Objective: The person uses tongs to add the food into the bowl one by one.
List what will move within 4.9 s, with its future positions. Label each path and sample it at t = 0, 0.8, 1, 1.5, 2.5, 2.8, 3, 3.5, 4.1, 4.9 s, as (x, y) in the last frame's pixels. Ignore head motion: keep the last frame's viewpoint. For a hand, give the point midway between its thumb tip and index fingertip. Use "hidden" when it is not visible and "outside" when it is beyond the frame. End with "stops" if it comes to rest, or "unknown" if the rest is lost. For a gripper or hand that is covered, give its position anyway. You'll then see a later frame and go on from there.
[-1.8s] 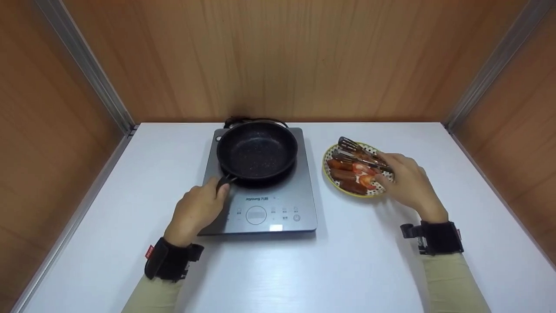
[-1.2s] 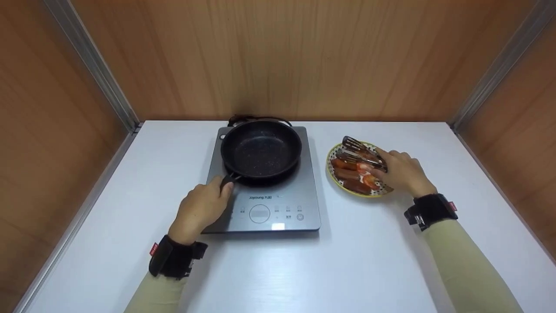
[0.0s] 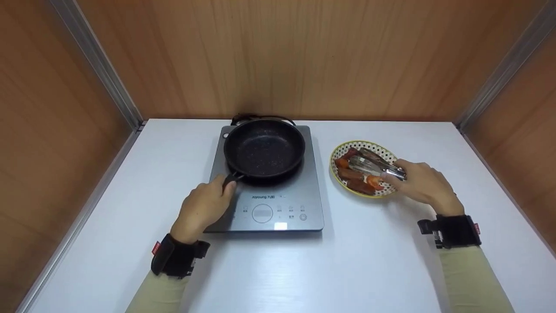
metal tongs: (391, 171) (400, 182) (400, 184) stops
right hand: (383, 170) (388, 181) (388, 184) (387, 187) (382, 189) (380, 191) (380, 191) stops

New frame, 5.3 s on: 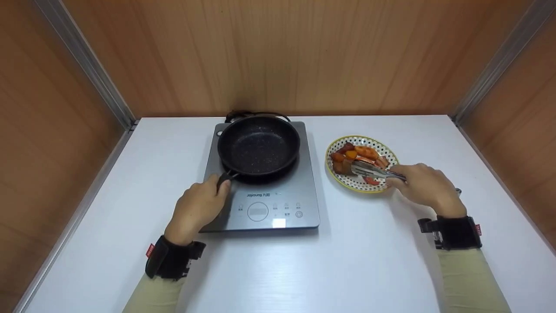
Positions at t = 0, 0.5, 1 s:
metal tongs: (394, 175) (390, 167) (376, 168)
brown meat slice: (354, 168) (351, 155) (338, 154)
right hand: (382, 179) (381, 169) (367, 169)

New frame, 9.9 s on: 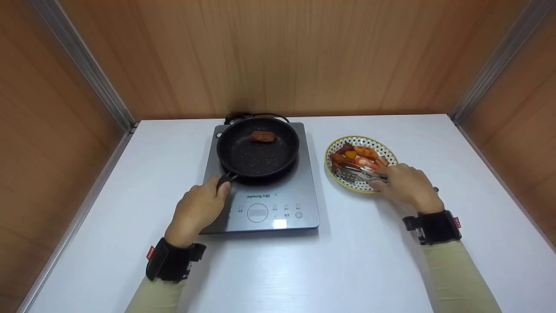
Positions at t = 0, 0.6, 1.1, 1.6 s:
metal tongs: (376, 176) (377, 176) (378, 176) (386, 163)
brown meat slice: (345, 171) (347, 172) (346, 172) (350, 160)
right hand: (366, 176) (366, 177) (366, 177) (376, 167)

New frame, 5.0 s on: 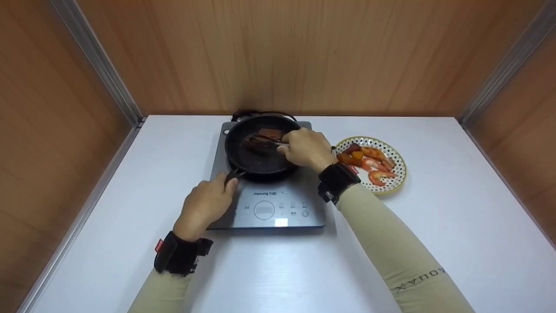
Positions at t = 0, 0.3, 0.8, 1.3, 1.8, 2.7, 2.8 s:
metal tongs: (283, 143) (283, 142) (284, 142) (280, 144) (279, 146) (296, 141) (306, 141)
right hand: (278, 150) (279, 146) (283, 145) (281, 147) (280, 147) (295, 144) (304, 144)

